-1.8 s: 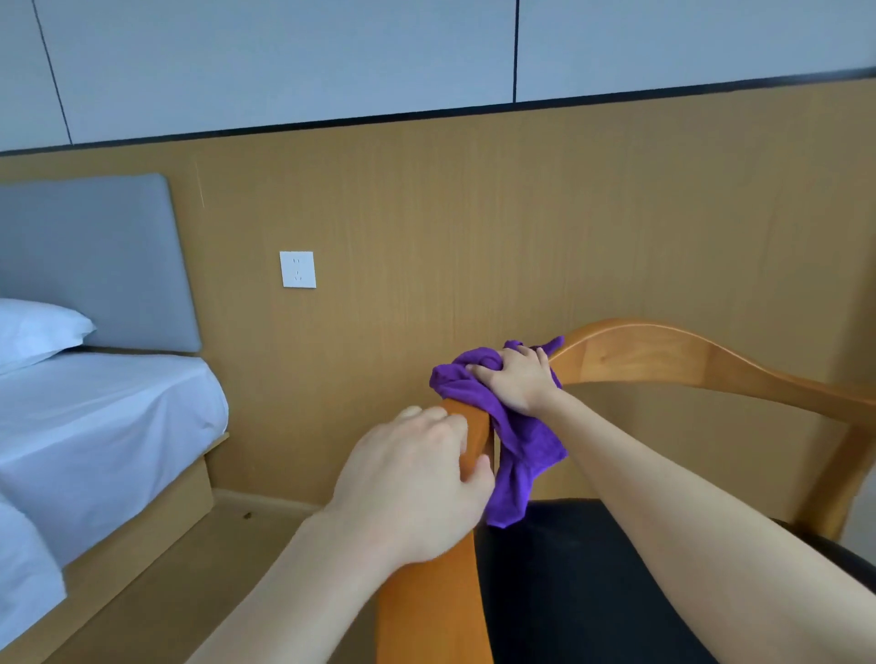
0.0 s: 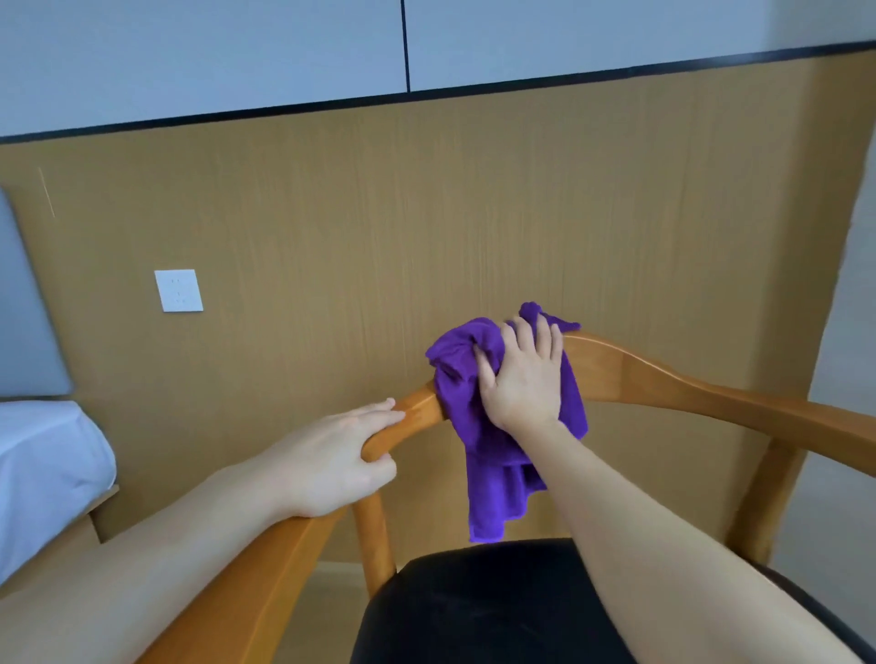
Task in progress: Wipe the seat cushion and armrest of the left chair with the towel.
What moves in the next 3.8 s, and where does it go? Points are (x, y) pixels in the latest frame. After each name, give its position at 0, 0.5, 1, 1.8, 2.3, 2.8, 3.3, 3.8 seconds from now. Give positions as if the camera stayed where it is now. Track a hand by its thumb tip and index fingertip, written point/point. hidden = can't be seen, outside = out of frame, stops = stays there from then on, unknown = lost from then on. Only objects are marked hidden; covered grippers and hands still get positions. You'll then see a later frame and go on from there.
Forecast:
purple towel: (493, 418) (538, 406) (492, 411) (702, 439) (816, 492) outside outside outside
right hand: (482, 347)/(502, 339) (543, 348)/(563, 318) (471, 353)/(486, 343) (686, 387)/(714, 382) (819, 417)/(873, 415) outside outside outside

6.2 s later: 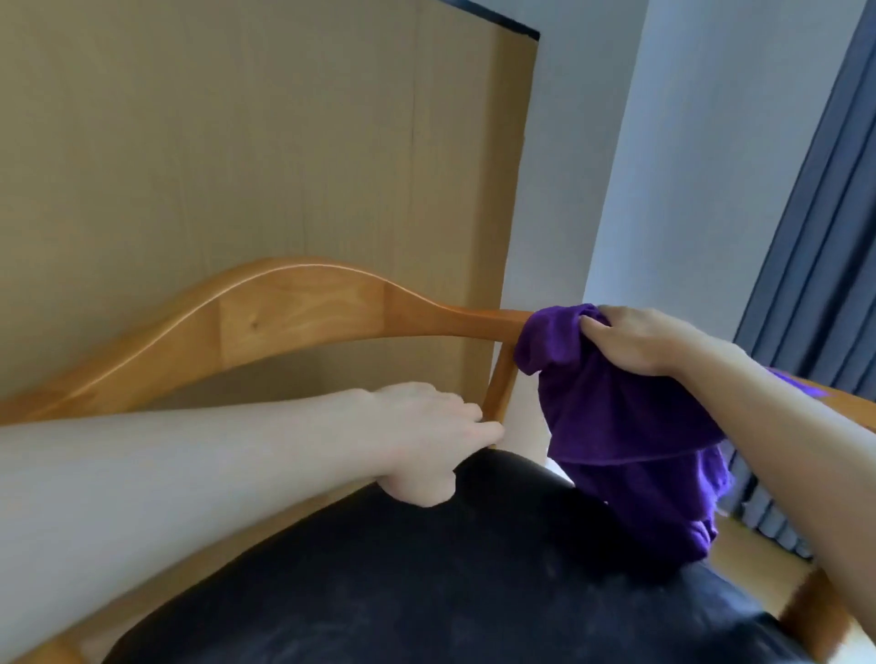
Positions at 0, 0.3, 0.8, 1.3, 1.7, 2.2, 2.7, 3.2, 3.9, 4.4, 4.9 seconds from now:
purple towel: (630, 424) (540, 396) (346, 357) (210, 378) (204, 341) (186, 321) (224, 343) (233, 327) (229, 332) (130, 342) (242, 327)
left hand: (458, 466)/(503, 433) (388, 327)/(424, 284) (215, 323)/(223, 246) (198, 291)/(214, 260) (185, 287)/(202, 283) (118, 311)/(143, 282) (204, 270)/(237, 282) (227, 259)/(264, 255) (208, 274)/(254, 280) (109, 281)/(175, 266) (243, 281)/(241, 293)
right hand: (579, 312)/(577, 325) (497, 302)/(493, 322) (311, 260)/(311, 273) (202, 275)/(193, 277) (247, 235)/(228, 246) (317, 242)/(315, 249) (277, 244)/(297, 272) (282, 222)/(272, 258) (255, 273)/(290, 283) (265, 238)/(278, 254) (292, 247)/(300, 253)

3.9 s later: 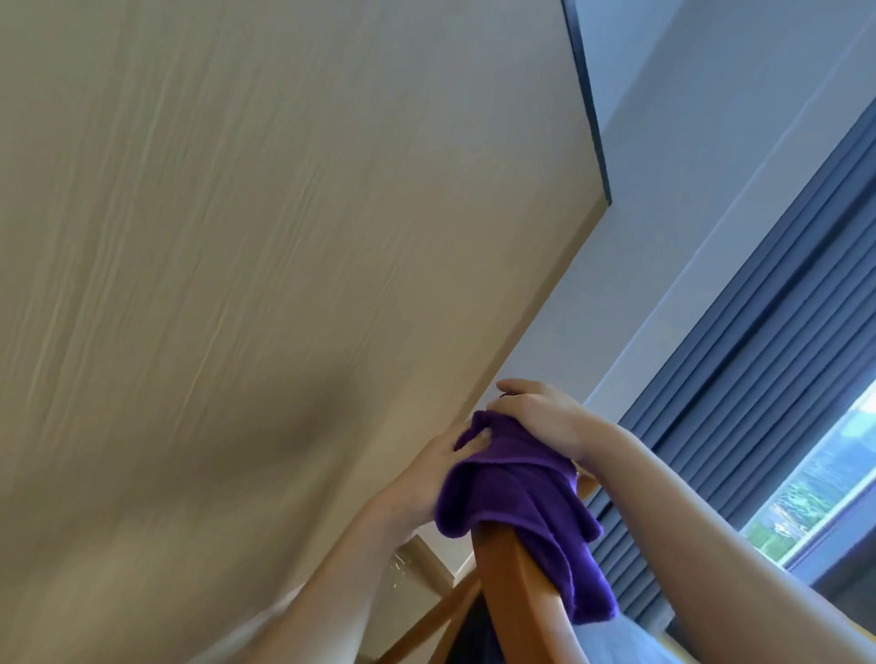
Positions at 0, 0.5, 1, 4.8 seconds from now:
purple towel: (520, 493) (503, 528) (521, 484) (541, 479)
left hand: (502, 421)/(514, 423) (533, 472)/(522, 430) (507, 423)/(515, 442) (576, 508)/(560, 403)
right hand: (489, 400)/(491, 405) (520, 375)/(495, 376) (526, 384)/(512, 380) (532, 386)/(500, 391)

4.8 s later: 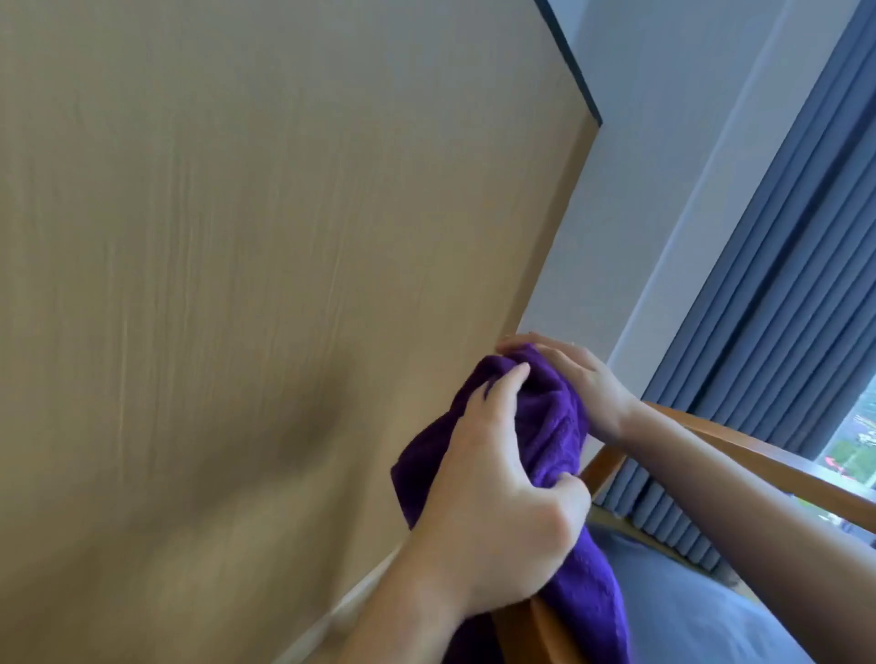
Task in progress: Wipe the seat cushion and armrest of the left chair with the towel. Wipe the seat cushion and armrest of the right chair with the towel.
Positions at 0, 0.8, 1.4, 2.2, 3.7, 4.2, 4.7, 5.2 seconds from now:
purple towel: (541, 459) (501, 473) outside outside outside outside hidden outside
left hand: (587, 488)/(552, 360) (548, 424)/(541, 426) outside outside unknown
right hand: (531, 346)/(496, 359) (512, 356)/(476, 339) outside/(555, 612) outside outside outside unknown

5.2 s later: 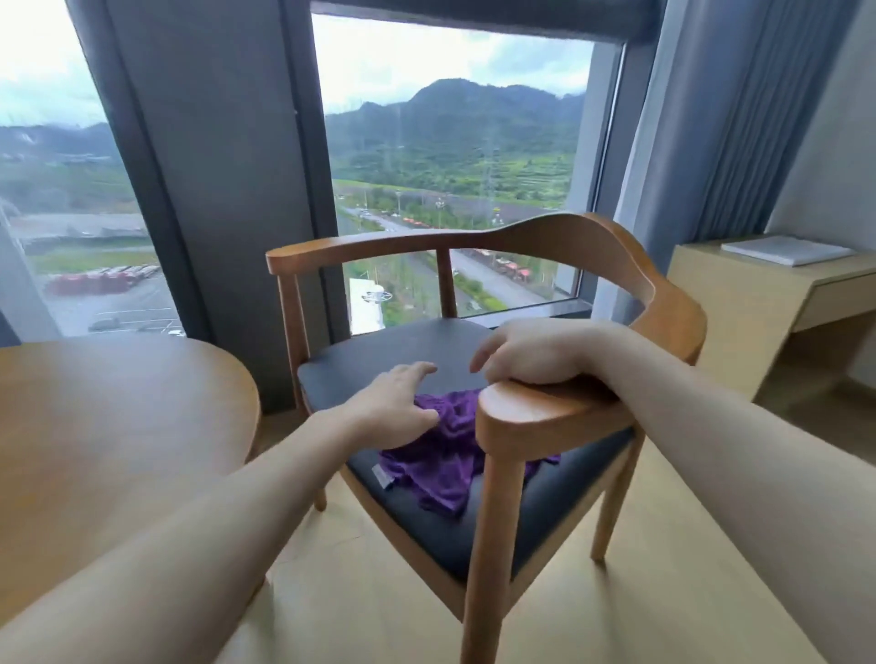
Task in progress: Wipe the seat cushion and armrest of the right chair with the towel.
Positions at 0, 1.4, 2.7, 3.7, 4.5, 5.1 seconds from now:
purple towel: (445, 445) (526, 459) (660, 440) (650, 395) (687, 421) (662, 408)
wooden armchair with black cushion: (472, 397) (466, 405) (549, 398) stops
left hand: (438, 409)/(435, 362) (527, 448)/(492, 426) (577, 408)/(572, 412) (553, 406)/(561, 392) (579, 385)/(575, 383) (597, 365)/(595, 364)
right hand: (489, 374)/(484, 387) (575, 416)/(544, 399) (650, 399)/(631, 384) (632, 348)/(646, 342) (675, 366)/(664, 356) (653, 378)/(659, 391)

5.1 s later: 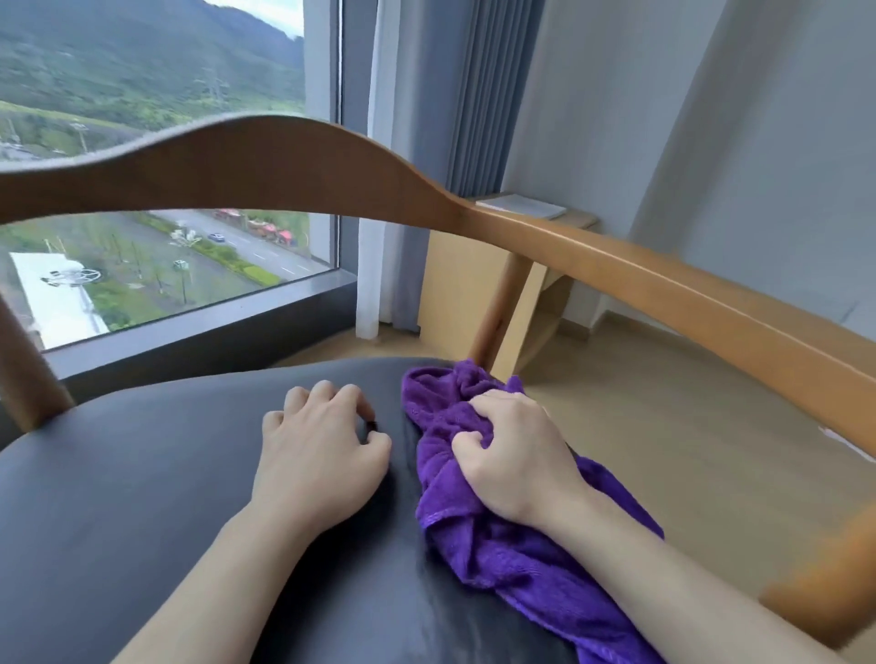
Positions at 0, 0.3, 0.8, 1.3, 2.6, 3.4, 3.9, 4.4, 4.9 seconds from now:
purple towel: (500, 500) (469, 441) (488, 471) (476, 450) (527, 517) (547, 537) (542, 532) (543, 538) (527, 520)
left hand: (376, 419)/(372, 414) (366, 416)/(368, 413) (372, 416)/(377, 394) (364, 425)/(381, 411) (396, 438)/(400, 430) (412, 438)/(424, 408) stops
right hand: (469, 432)/(481, 451) (398, 354)/(400, 349) (469, 402)/(474, 410) (422, 363)/(423, 383) (469, 447)/(476, 389) (529, 439)/(530, 394) (532, 455)/(551, 439) (515, 437)/(529, 422) (480, 409)/(485, 382)

